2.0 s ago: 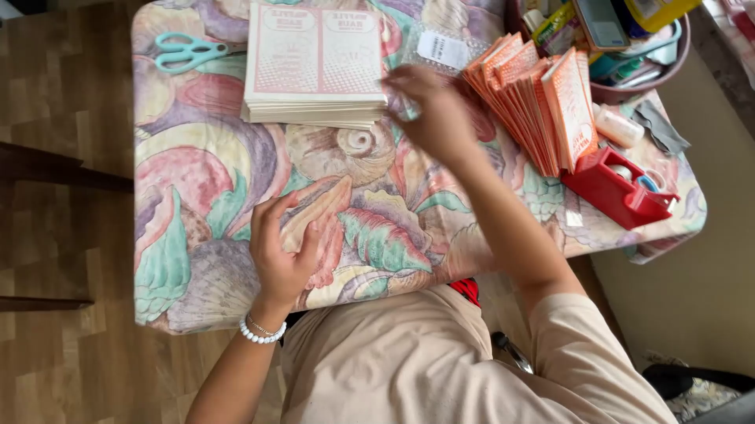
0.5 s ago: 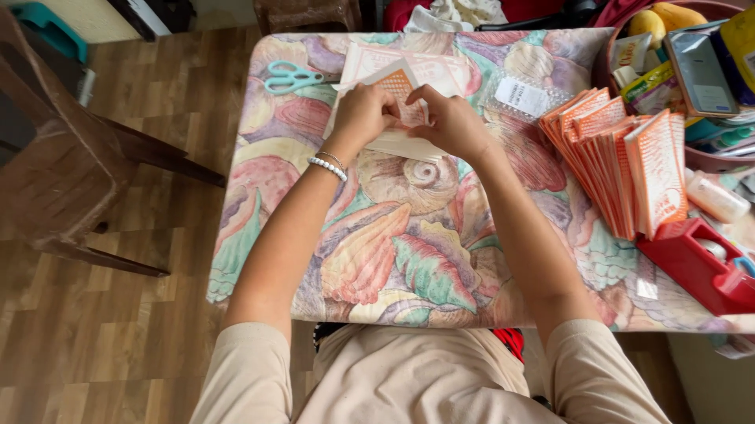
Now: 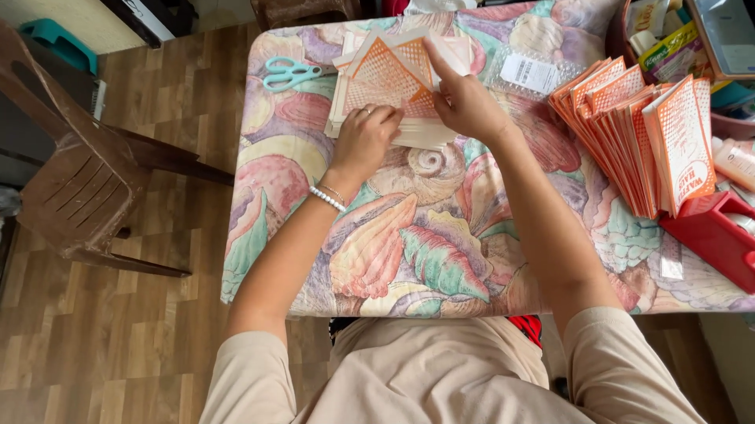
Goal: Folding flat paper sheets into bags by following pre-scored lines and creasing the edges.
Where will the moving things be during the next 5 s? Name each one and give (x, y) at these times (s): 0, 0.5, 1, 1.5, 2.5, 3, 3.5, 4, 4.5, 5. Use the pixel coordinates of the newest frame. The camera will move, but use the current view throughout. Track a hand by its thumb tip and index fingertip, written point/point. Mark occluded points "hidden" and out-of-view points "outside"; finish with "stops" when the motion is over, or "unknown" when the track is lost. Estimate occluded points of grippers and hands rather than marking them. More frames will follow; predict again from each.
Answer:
orange-printed white paper sheets: (392, 78) (407, 82) (410, 80) (419, 91) (459, 217) (459, 209) (445, 203) (445, 201) (445, 214) (437, 240)
left hand: (397, 131)/(402, 112) (398, 114)/(395, 116) (387, 88)/(393, 94) (434, 125)/(402, 77) (413, 204)/(397, 190) (408, 194)/(400, 173) (390, 192)/(392, 187) (386, 195)/(395, 196) (389, 199)/(399, 201) (449, 186)/(451, 180)
right hand: (441, 97)/(428, 41) (434, 97)/(420, 59) (435, 100)/(425, 64) (409, 146)/(404, 123) (481, 216)/(497, 182) (476, 198)/(509, 180) (481, 189)/(506, 172) (491, 196)/(515, 170) (488, 198)/(518, 164) (466, 193)/(482, 149)

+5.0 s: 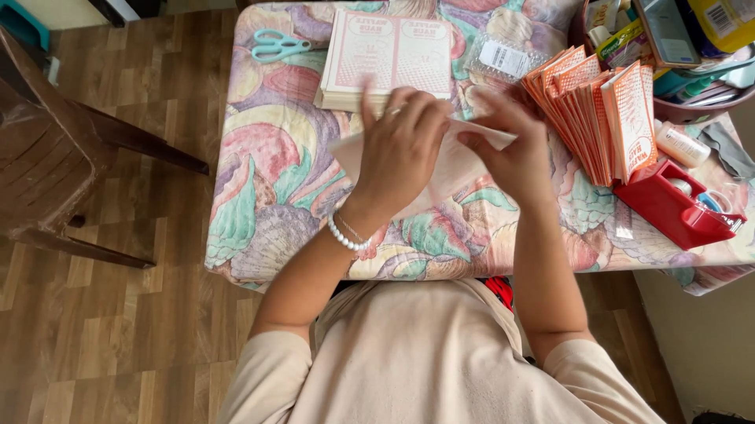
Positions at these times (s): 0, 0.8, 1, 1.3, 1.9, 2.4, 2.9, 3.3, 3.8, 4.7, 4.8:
orange-printed white paper sheets: (439, 163) (434, 158) (434, 158) (432, 157) (428, 157) (432, 152) (430, 149) (428, 152) (455, 219) (449, 214) (450, 214)
left hand: (447, 121)/(449, 115) (368, 148)/(374, 154) (368, 149)/(373, 155) (371, 149)/(371, 149) (369, 145)/(374, 144) (371, 143)/(377, 136) (370, 144)/(374, 154) (370, 147)/(377, 151) (390, 175)/(386, 145) (385, 178)/(399, 175) (386, 180)/(398, 179)
right hand: (459, 135)/(475, 92) (472, 158)/(484, 158) (467, 160)/(479, 159) (465, 166)/(479, 162) (460, 166)/(474, 159) (458, 162)/(474, 146) (454, 131)/(491, 87) (425, 110)/(426, 114) (442, 161)/(439, 159) (435, 171)/(434, 172) (433, 172)/(443, 174)

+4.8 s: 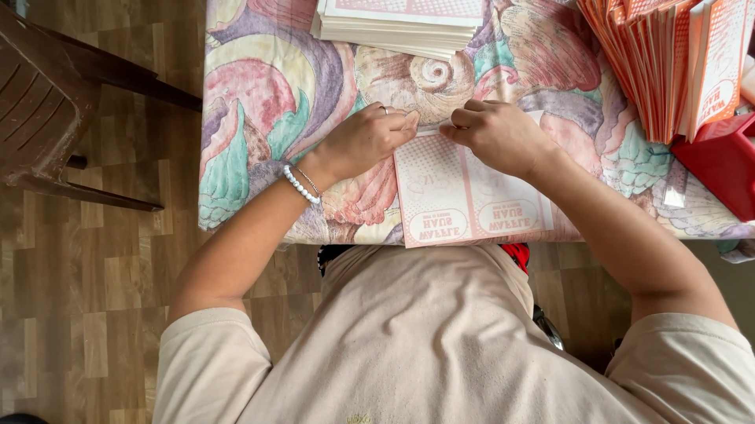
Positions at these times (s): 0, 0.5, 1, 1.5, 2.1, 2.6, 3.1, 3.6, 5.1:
left hand: (396, 140)/(409, 138) (402, 137)/(405, 142) (402, 134)/(402, 141) (388, 146)/(398, 142) (405, 161)/(430, 128) (412, 160)/(432, 130) (426, 155)/(428, 148) (426, 160)/(446, 130) (451, 152)/(470, 128)
right hand: (451, 132)/(463, 134) (449, 136)/(462, 144) (442, 139)/(443, 138) (446, 140)/(428, 132) (453, 133)/(463, 141) (470, 130)/(473, 149) (477, 127)/(470, 125) (477, 133)/(484, 141) (509, 124)/(505, 122)

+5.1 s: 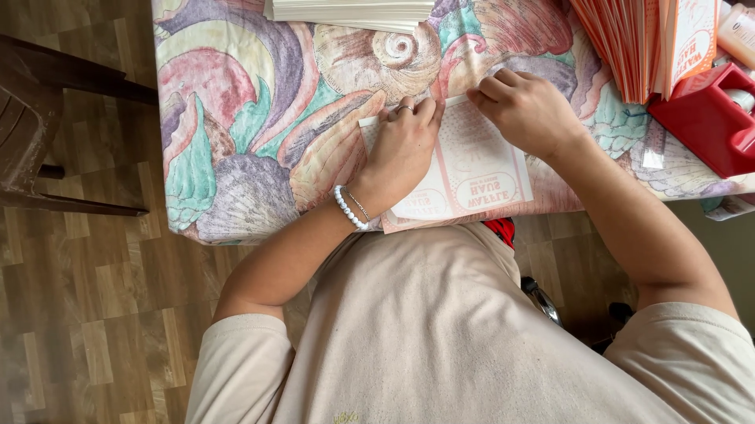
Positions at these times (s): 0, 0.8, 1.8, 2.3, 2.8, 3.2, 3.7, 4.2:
orange-printed white paper sheets: (446, 159) (444, 157) (446, 156) (447, 155) (446, 155) (442, 160) (459, 140) (442, 95)
left hand: (422, 131)/(440, 104) (426, 128)/(436, 110) (440, 120)/(454, 104) (440, 117)/(464, 90) (440, 115)/(460, 91) (434, 99)/(468, 76) (450, 93)/(451, 82) (371, 90)/(367, 72)
right hand: (480, 97)/(475, 95) (480, 105)/(461, 98) (503, 89)/(504, 104) (485, 90)/(497, 98) (502, 96)/(506, 95) (580, 79)/(550, 48) (616, 125)/(630, 74) (460, 98)/(488, 64)

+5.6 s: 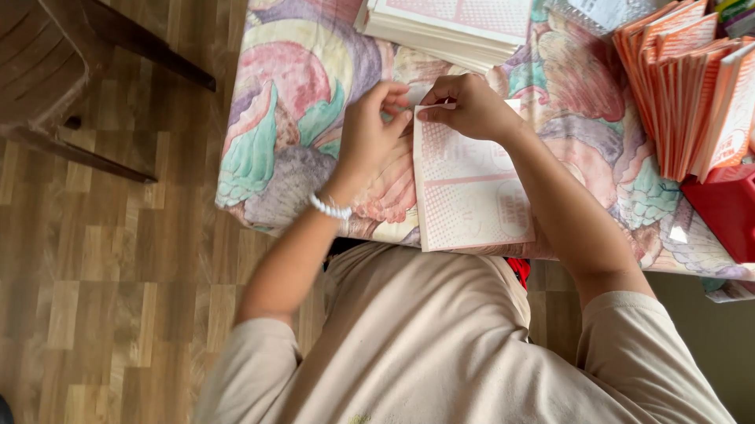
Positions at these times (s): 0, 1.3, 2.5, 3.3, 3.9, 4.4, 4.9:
left hand: (409, 115)/(408, 93) (410, 121)/(421, 102) (412, 144)/(421, 109) (420, 141)/(427, 114) (423, 137)/(437, 116) (429, 139)/(446, 117) (440, 135)/(447, 132)
right hand: (420, 116)/(424, 110) (425, 116)/(417, 120) (443, 115)/(436, 116) (452, 115)/(457, 117) (483, 117)/(476, 113) (497, 111)/(491, 116) (505, 120)/(500, 132)

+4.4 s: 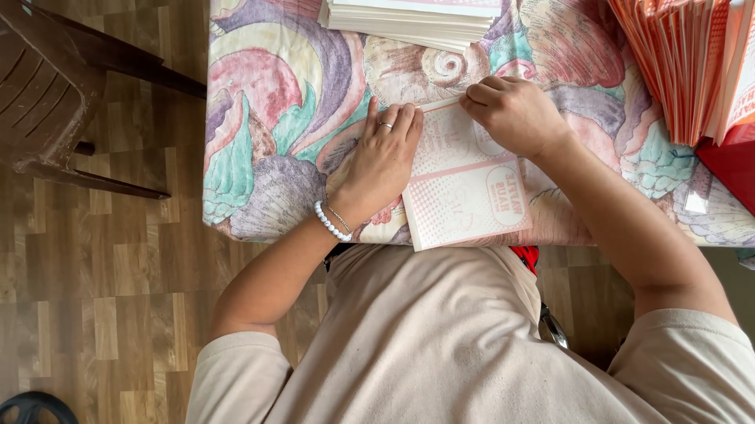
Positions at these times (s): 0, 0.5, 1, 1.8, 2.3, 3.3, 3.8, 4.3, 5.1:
orange-printed white paper sheets: (464, 168) (462, 169) (462, 168) (461, 166) (464, 170) (496, 149) (494, 175) (473, 228) (480, 210)
left hand: (404, 138)/(419, 112) (416, 132)/(423, 126) (413, 127)/(429, 114) (410, 125)/(435, 103) (428, 123)/(423, 103) (418, 156)/(425, 144) (416, 168)/(416, 161) (437, 172)/(446, 185) (442, 197)/(441, 173)
right hand: (477, 97)/(470, 103) (488, 104)/(483, 118) (465, 103)/(455, 100) (545, 88)/(506, 84) (511, 130)/(517, 111) (552, 129)/(556, 127) (536, 155)/(567, 131) (517, 189)/(529, 80) (497, 181)/(510, 163)

